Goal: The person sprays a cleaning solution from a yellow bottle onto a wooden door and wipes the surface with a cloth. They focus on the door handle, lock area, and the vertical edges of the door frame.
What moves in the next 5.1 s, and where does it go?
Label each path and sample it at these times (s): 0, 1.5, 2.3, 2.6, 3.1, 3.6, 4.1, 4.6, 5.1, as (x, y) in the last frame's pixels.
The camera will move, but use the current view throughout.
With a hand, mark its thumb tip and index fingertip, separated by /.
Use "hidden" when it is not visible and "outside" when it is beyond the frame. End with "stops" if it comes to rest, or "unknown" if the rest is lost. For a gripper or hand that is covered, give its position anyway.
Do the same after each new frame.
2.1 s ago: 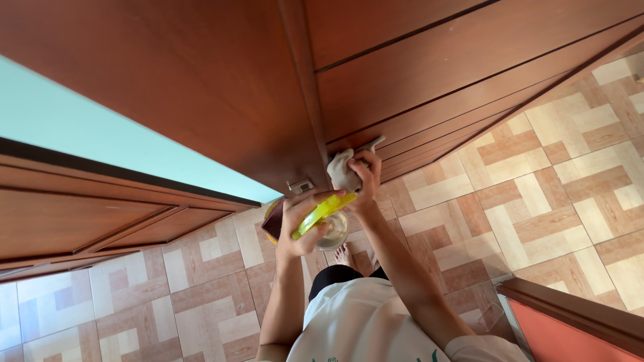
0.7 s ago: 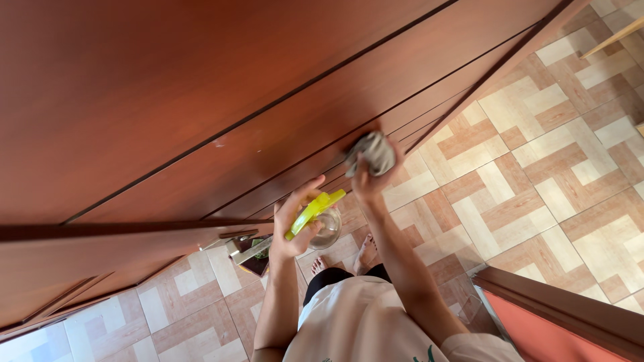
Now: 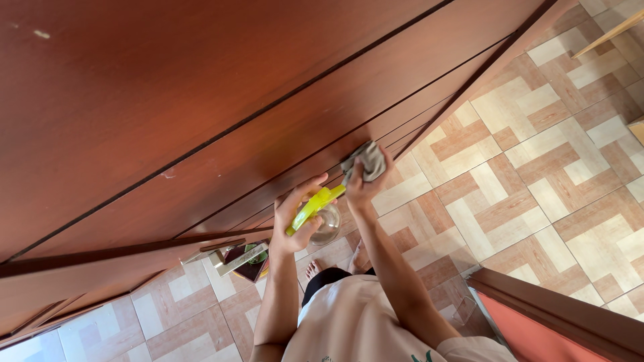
clear spray bottle with yellow trigger head: (319, 215) (306, 218) (320, 227) (326, 224) (328, 224) (327, 221) (317, 216) (300, 221) (289, 223)
grey cleaning cloth: (366, 162) (341, 164) (353, 166) (385, 153) (362, 160) (419, 127) (379, 152) (327, 165) (387, 126)
left hand: (313, 221)/(322, 179) (293, 224)/(304, 186) (311, 234)/(323, 199) (318, 232)/(331, 195) (318, 228)/(330, 197) (319, 229)/(337, 196) (309, 224)/(329, 191) (294, 230)/(318, 199) (284, 232)/(308, 197)
right hand: (360, 160)/(379, 147) (337, 164)/(351, 151) (348, 168)/(365, 152) (380, 156)/(399, 138) (352, 163)/(374, 147) (406, 130)/(434, 114) (373, 155)/(391, 138) (314, 168)/(335, 152) (379, 128)/(402, 114)

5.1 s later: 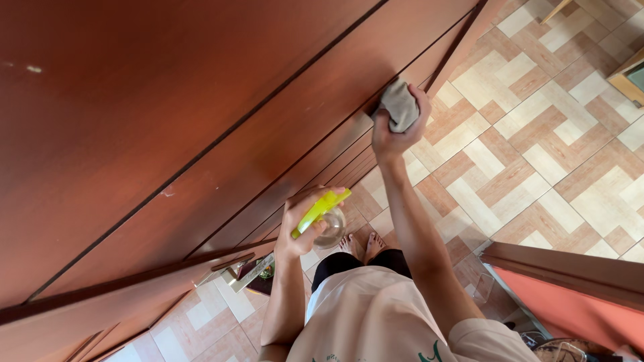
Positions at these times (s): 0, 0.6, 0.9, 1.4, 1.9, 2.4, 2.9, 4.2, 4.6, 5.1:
clear spray bottle with yellow trigger head: (324, 218) (318, 217) (326, 208) (366, 180) (398, 162) (411, 160) (412, 155) (411, 142) (409, 143) (409, 148)
grey cleaning cloth: (399, 106) (373, 131) (378, 108) (395, 104) (402, 110) (434, 74) (409, 115) (450, 69) (426, 105) (432, 89)
left hand: (321, 228)/(338, 189) (316, 222)/(331, 190) (322, 215)/(336, 180) (364, 186)/(374, 153) (400, 169)/(402, 133) (411, 170)/(410, 131) (411, 165)/(407, 126) (409, 147)/(401, 105) (410, 149)/(401, 107) (409, 156)/(401, 115)
right hand: (390, 109)/(412, 91) (366, 138)/(388, 116) (369, 113)/(389, 98) (390, 108)/(412, 92) (389, 116)/(411, 100) (423, 79)/(447, 62) (399, 122)/(409, 111) (435, 67)/(462, 52) (420, 109)/(435, 91) (413, 88)/(435, 77)

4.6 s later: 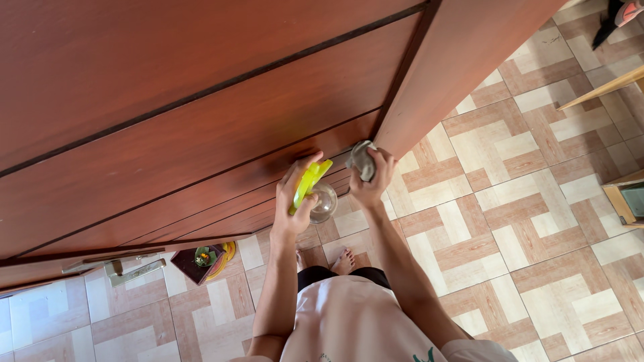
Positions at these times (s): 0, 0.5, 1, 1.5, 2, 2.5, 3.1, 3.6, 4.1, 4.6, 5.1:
clear spray bottle with yellow trigger head: (315, 193) (315, 198) (309, 202) (290, 214) (241, 247) (175, 294) (167, 297) (170, 299) (168, 299) (182, 286) (202, 272)
grey cleaning cloth: (362, 160) (367, 147) (378, 142) (364, 147) (268, 183) (163, 230) (178, 228) (150, 221) (180, 230) (229, 199) (245, 200)
left hand: (313, 199)/(318, 156) (312, 205)/(319, 163) (306, 208)/(313, 167) (288, 225)/(292, 182) (241, 259)/(233, 214) (176, 306)/(155, 267) (169, 309)/(147, 272) (172, 311)/(150, 274) (171, 308)/(150, 274) (185, 297)/(164, 258) (206, 281)/(189, 243)
right hand: (358, 161)/(371, 150) (353, 140)/(367, 138) (371, 135)/(371, 131) (353, 145)/(378, 138) (259, 178)/(265, 179) (153, 238)/(142, 243) (181, 240)/(162, 244) (146, 238)/(136, 244) (187, 243)/(170, 245) (219, 213)/(211, 220) (242, 212)/(231, 216)

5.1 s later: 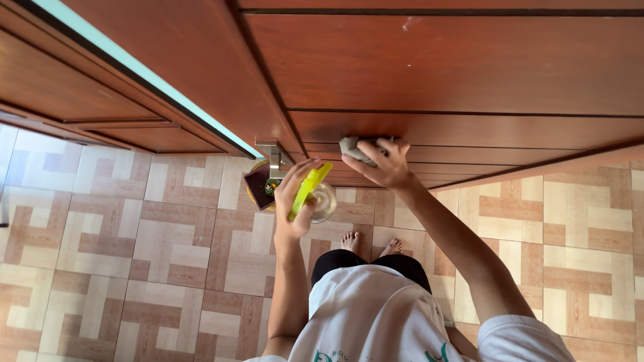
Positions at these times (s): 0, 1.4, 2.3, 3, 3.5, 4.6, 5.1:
clear spray bottle with yellow trigger head: (314, 195) (377, 184) (387, 182) (400, 182) (412, 182) (432, 191) (465, 208)
grey cleaning cloth: (360, 150) (466, 136) (481, 135) (439, 160) (474, 150) (465, 158) (480, 180)
left hand: (313, 205)/(316, 162) (372, 195)/(388, 154) (382, 189)/(401, 150) (394, 190)/(414, 151) (406, 189)/(429, 152) (425, 196)/(449, 165) (472, 203)/(497, 188)
right hand: (348, 160)/(343, 158) (440, 132)/(448, 141) (453, 134)/(461, 142) (423, 163)/(424, 162) (449, 147)/(458, 153) (445, 162)/(454, 162) (472, 180)/(477, 179)

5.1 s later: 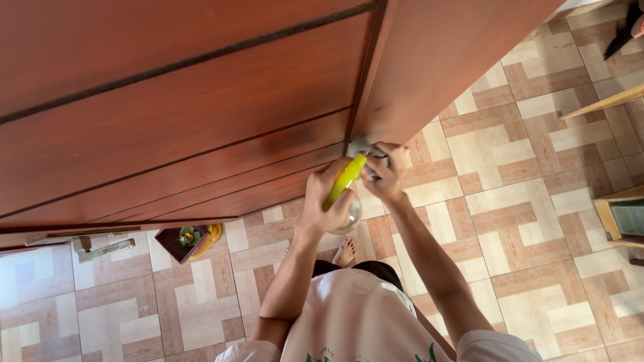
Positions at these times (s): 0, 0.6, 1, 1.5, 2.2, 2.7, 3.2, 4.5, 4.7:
clear spray bottle with yellow trigger head: (344, 193) (332, 191) (331, 192) (328, 192) (321, 196) (316, 196) (316, 193) (280, 193) (279, 195)
grey cleaning cloth: (366, 156) (374, 129) (359, 161) (412, 102) (376, 150) (372, 120) (371, 153) (364, 143) (349, 162)
left hand: (347, 187)/(362, 164) (328, 198)/(334, 142) (327, 199)/(336, 144) (327, 196)/(336, 147) (318, 201)/(326, 149) (314, 202)/(313, 148) (314, 196)/(326, 146) (275, 194)/(299, 155) (275, 196)/(298, 155)
right hand: (362, 158)/(362, 156) (359, 128)/(364, 129) (355, 163)/(355, 157) (399, 109)/(423, 92) (373, 150)/(397, 137) (353, 126)/(391, 115) (365, 149)/(386, 145) (354, 142)/(384, 133) (339, 165)/(357, 156)

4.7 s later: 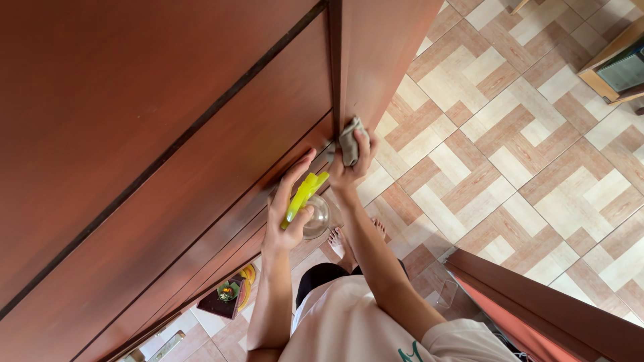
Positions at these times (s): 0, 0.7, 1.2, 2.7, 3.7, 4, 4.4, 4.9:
clear spray bottle with yellow trigger head: (309, 205) (305, 207) (301, 209) (316, 207) (354, 150) (367, 143) (368, 140) (353, 146)
grey cleaning cloth: (351, 142) (345, 151) (340, 132) (350, 118) (368, 125) (386, 114) (385, 106) (379, 19)
left hand: (305, 207)/(306, 160) (303, 210)/(303, 162) (300, 211)/(296, 163) (315, 208)/(311, 162) (354, 142)/(356, 108) (368, 128)/(370, 110) (367, 123)/(370, 110) (349, 142)/(349, 104)
right hand: (344, 149)/(356, 132) (335, 153)/(351, 141) (327, 131)/(338, 118) (338, 123)/(356, 114) (382, 105)/(371, 107) (403, 95)/(387, 96) (400, 87)/(393, 81) (364, 38)/(395, 5)

